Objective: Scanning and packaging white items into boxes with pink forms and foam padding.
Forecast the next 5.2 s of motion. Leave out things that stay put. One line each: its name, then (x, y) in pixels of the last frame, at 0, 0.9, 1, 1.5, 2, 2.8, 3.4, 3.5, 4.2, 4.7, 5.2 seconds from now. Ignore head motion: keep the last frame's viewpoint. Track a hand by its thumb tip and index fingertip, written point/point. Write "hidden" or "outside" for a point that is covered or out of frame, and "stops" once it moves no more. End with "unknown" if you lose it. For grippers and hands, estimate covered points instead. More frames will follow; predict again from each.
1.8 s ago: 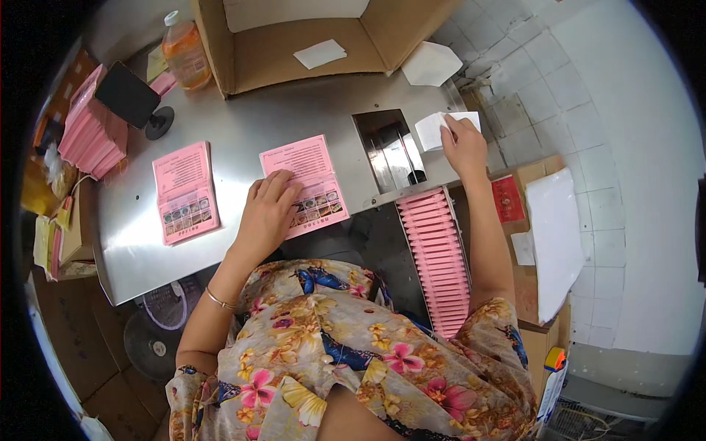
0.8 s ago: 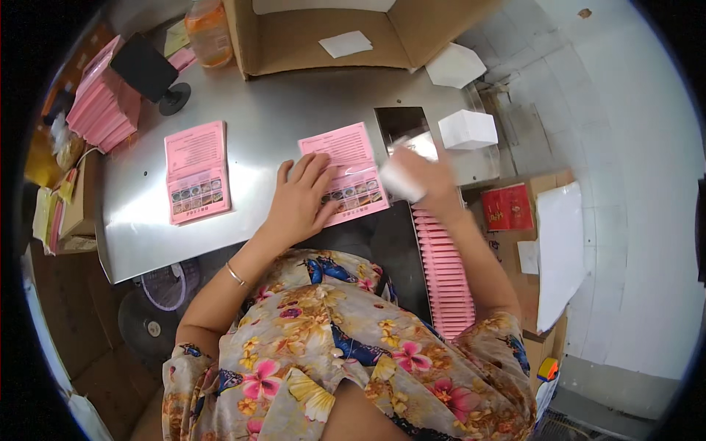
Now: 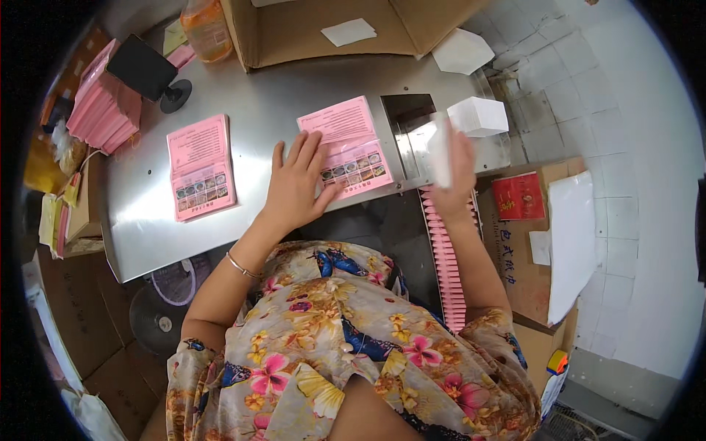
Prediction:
pink printed tissue sleeve: (344, 148) (334, 134) (329, 132) (330, 169) (328, 178) (402, 136) (432, 148) (432, 148) hidden hidden hidden
pink printed tissue sleeve: (201, 166) (201, 166) (201, 166) (201, 166) (201, 166) (201, 166) (327, 164) (327, 165) (332, 162) (332, 164) (323, 151)
small bunch of white tissues: (441, 150) (349, 125) (340, 123) hidden hidden hidden hidden hidden hidden hidden hidden
small bunch of white tissues: hidden hidden hidden (476, 117) (461, 130) hidden hidden hidden hidden hidden hidden
small bunch of white tissues: hidden hidden hidden hidden hidden hidden (478, 113) (479, 114) (393, 167) (351, 188) hidden
left hand: (334, 185)/(324, 146) (354, 172)/(354, 123) (346, 168)/(342, 133) (336, 181)/(332, 167) (320, 198)/(324, 167) (241, 174)/(236, 143) (332, 173)/(335, 164) (330, 175)/(334, 163) (326, 183)/(325, 152) (334, 200)/(326, 160) (362, 180)/(361, 131)
right hand: (428, 165)/(434, 132) (347, 160)/(329, 139) (385, 158)/(367, 141) (473, 123)/(478, 112) (460, 137)/(460, 114) (407, 147)/(401, 136) (472, 121)/(479, 109) (472, 122)/(478, 111) (404, 169)/(392, 151) (364, 190)/(345, 183) (336, 151)/(324, 134)

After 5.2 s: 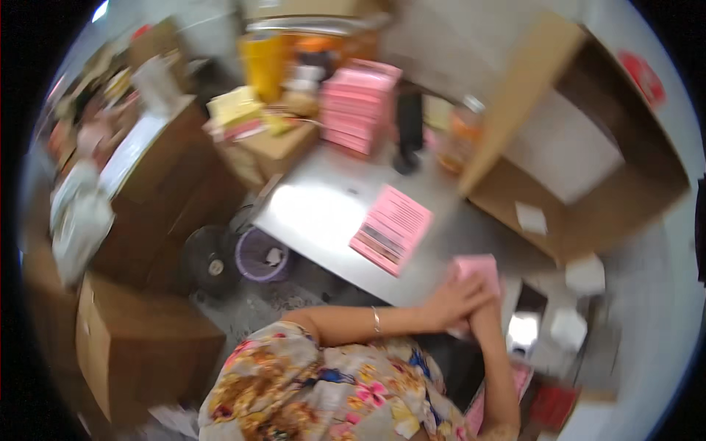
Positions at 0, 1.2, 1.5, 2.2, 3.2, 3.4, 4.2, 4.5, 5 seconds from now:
pink printed tissue sleeve: (474, 289) (480, 298) (468, 286) (478, 292) (483, 309) (489, 303) (525, 332) hidden hidden
pink printed tissue sleeve: (390, 229) (390, 229) (390, 229) (390, 229) (390, 229) (390, 229) (466, 305) (468, 303) (484, 306)
small bunch of white tissues: hidden hidden hidden (558, 334) (487, 304) hidden hidden hidden hidden
small bunch of white tissues: hidden hidden hidden hidden hidden hidden (559, 334) (560, 334) (483, 312)
left hand: (473, 324)/(502, 293) (482, 313)/(474, 305) (455, 330)/(481, 306) (459, 340)/(486, 322) (473, 328)/(499, 301) (467, 314)/(495, 290) (458, 313)/(464, 310) (447, 310)/(464, 295) (468, 324)/(492, 298)
right hand: (475, 293)/(474, 275) (507, 307)/(505, 291) (500, 315)/(501, 300) (560, 334)/(564, 327) (484, 317)/(483, 301) (495, 306)/(494, 296) (555, 337)/(561, 331) (558, 336)/(567, 325) (479, 316)/(478, 298)

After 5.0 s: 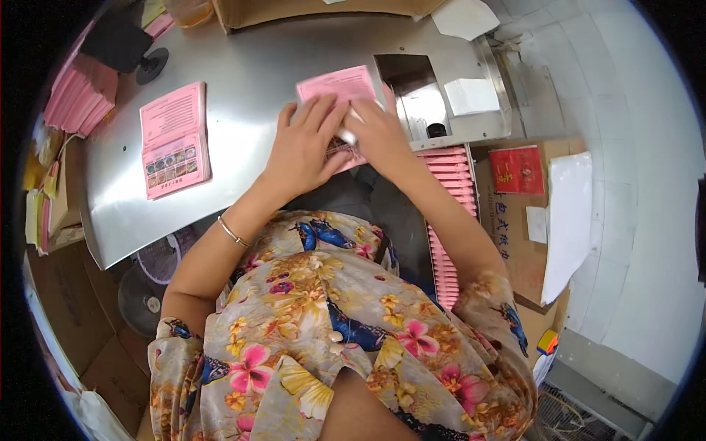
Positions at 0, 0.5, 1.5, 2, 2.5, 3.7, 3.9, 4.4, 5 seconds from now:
pink printed tissue sleeve: (340, 119) (335, 98) (353, 116) (396, 100) (423, 109) hidden hidden hidden hidden
pink printed tissue sleeve: (174, 140) (174, 140) (174, 140) (174, 140) (315, 132) (317, 95) (339, 113) (337, 123) (354, 114)
small bunch of white tissues: (350, 125) (334, 87) hidden hidden hidden hidden hidden hidden hidden
small bunch of white tissues: hidden (473, 90) (363, 118) hidden hidden hidden hidden hidden hidden
small bunch of white tissues: hidden hidden (465, 96) (465, 96) (463, 97) (365, 100) (337, 103) hidden hidden
small bunch of white tissues: hidden hidden hidden hidden hidden (475, 94) (475, 94) (466, 99) (363, 146)
left hand: (341, 150)/(343, 104) (347, 133)/(335, 113) (350, 141)/(356, 99) (184, 145)/(186, 121) (329, 134)/(331, 127) (342, 139)/(334, 81) (330, 132)/(324, 96) (339, 129)/(339, 123) (343, 142)/(351, 103)
right hand: (349, 131)/(332, 115) (447, 100)/(442, 83) (355, 128)/(338, 111) (410, 112)/(404, 103) (458, 104)/(461, 92) (325, 112)/(314, 94) (373, 124)/(363, 107) (452, 105)/(453, 93) (376, 148)/(355, 134)

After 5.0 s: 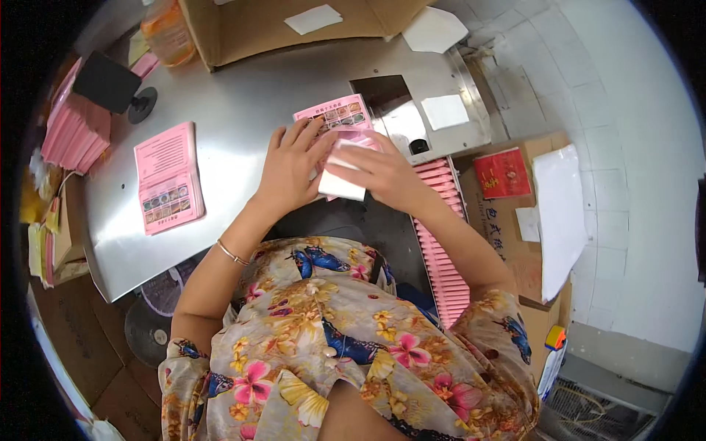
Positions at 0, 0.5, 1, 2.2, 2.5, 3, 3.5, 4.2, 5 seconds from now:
pink printed tissue sleeve: (336, 140) (364, 128) (404, 127) hidden hidden hidden hidden hidden hidden
pink printed tissue sleeve: (169, 178) (169, 178) (271, 139) (319, 135) (302, 132) (322, 145) (330, 144) (367, 124) (414, 156)
small bunch of white tissues: (445, 110) (445, 110) (443, 109) (337, 138) hidden hidden hidden hidden hidden
small bunch of white tissues: hidden hidden hidden (435, 108) (435, 108) (438, 153) (335, 164) hidden hidden
left hand: (329, 169)/(333, 130) (222, 173)/(221, 137) (277, 161)/(277, 154) (327, 168)/(327, 125) (322, 155)/(313, 110) (329, 157)/(323, 147) (318, 174)/(321, 136) (312, 164)/(313, 136) (315, 174)/(320, 151)
right hand: (361, 171)/(340, 159) (373, 128)/(362, 118) (435, 119)/(438, 106) (333, 146)/(313, 132) (326, 142)/(309, 127) (435, 170)/(431, 142) (354, 167)/(333, 159) (375, 134)/(370, 131) (431, 54)/(422, 22)

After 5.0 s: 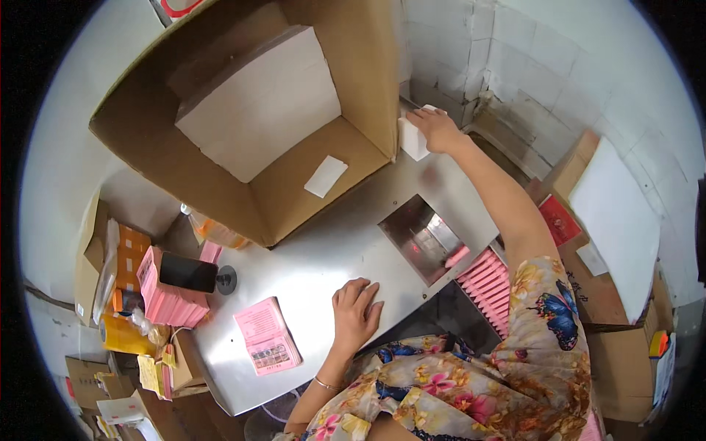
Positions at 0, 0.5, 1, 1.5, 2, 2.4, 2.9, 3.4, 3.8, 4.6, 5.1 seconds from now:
pink printed tissue sleeve: (266, 336) (266, 336) (266, 336) (267, 328) (337, 302) (358, 297) (353, 261) (371, 268) (364, 288) (364, 300) (375, 281)
tall stack of white tissues: (417, 135) (455, 196) (455, 208) (450, 216) stops
small bunch of white tissues: hidden hidden hidden (467, 178) (452, 177) (422, 249) hidden hidden hidden hidden hidden
small bunch of white tissues: hidden hidden hidden hidden hidden hidden hidden (467, 177) (466, 181) (466, 179) (430, 230)
left hand: (380, 304)/(376, 286) (373, 302)/(371, 287) (265, 336)/(257, 324) (272, 331)/(266, 325) (347, 308)/(347, 306) (353, 314)/(350, 293) (385, 289)/(360, 257) (376, 281)/(377, 268) (377, 291)/(366, 282) (363, 316)/(360, 303) (376, 303)/(361, 278)
right hand: (434, 141)/(409, 116) (456, 203)/(448, 173) (456, 198)/(453, 183) (460, 191)/(454, 177) (472, 184)/(448, 160) (436, 250)/(410, 235) (364, 265)/(355, 258) (455, 194)/(451, 179) (456, 193)/(451, 182) (458, 193)/(454, 181) (444, 230)/(419, 225)

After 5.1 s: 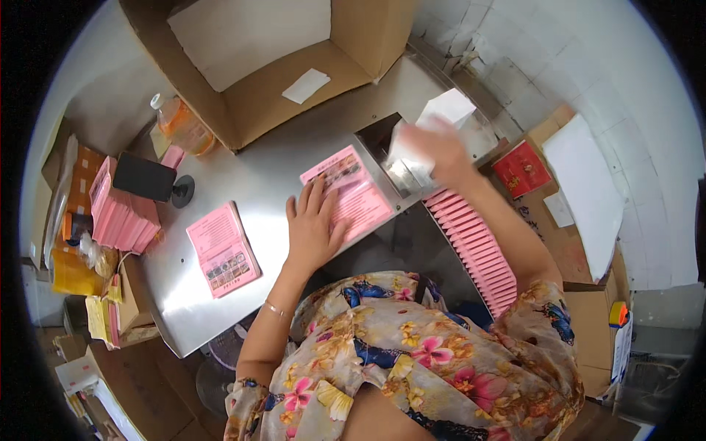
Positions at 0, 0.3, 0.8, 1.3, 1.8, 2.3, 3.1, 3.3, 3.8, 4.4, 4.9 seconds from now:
pink printed tissue sleeve: (346, 194) (352, 178) (386, 167) (419, 156) hidden hidden hidden hidden hidden hidden hidden
pink printed tissue sleeve: (223, 249) (223, 249) (221, 246) (328, 211) (325, 202) (329, 202) (345, 184) (349, 187) (327, 169) (337, 201) (342, 213)
small bunch of white tissues: hidden hidden (452, 106) (452, 106) (447, 110) (441, 110) (355, 195) (404, 156) hidden hidden hidden
left hand: (345, 220)/(332, 191) (364, 205)/(350, 164) (229, 251)/(223, 236) (334, 215)/(335, 213) (318, 233)/(318, 205) (324, 232)/(314, 203) (347, 215)/(326, 183) (345, 219)/(333, 192) (362, 209)/(339, 162) (355, 205)/(346, 194) (332, 236)/(330, 210)
right hand: (423, 151)/(402, 138) (354, 184)/(338, 175) (402, 171)/(392, 164) (441, 119)/(442, 106) (434, 123)/(432, 109) (447, 117)/(441, 99) (366, 197)/(345, 179) (404, 166)/(395, 140) (334, 188)/(323, 178) (438, 123)/(438, 109) (440, 120)/(436, 110)

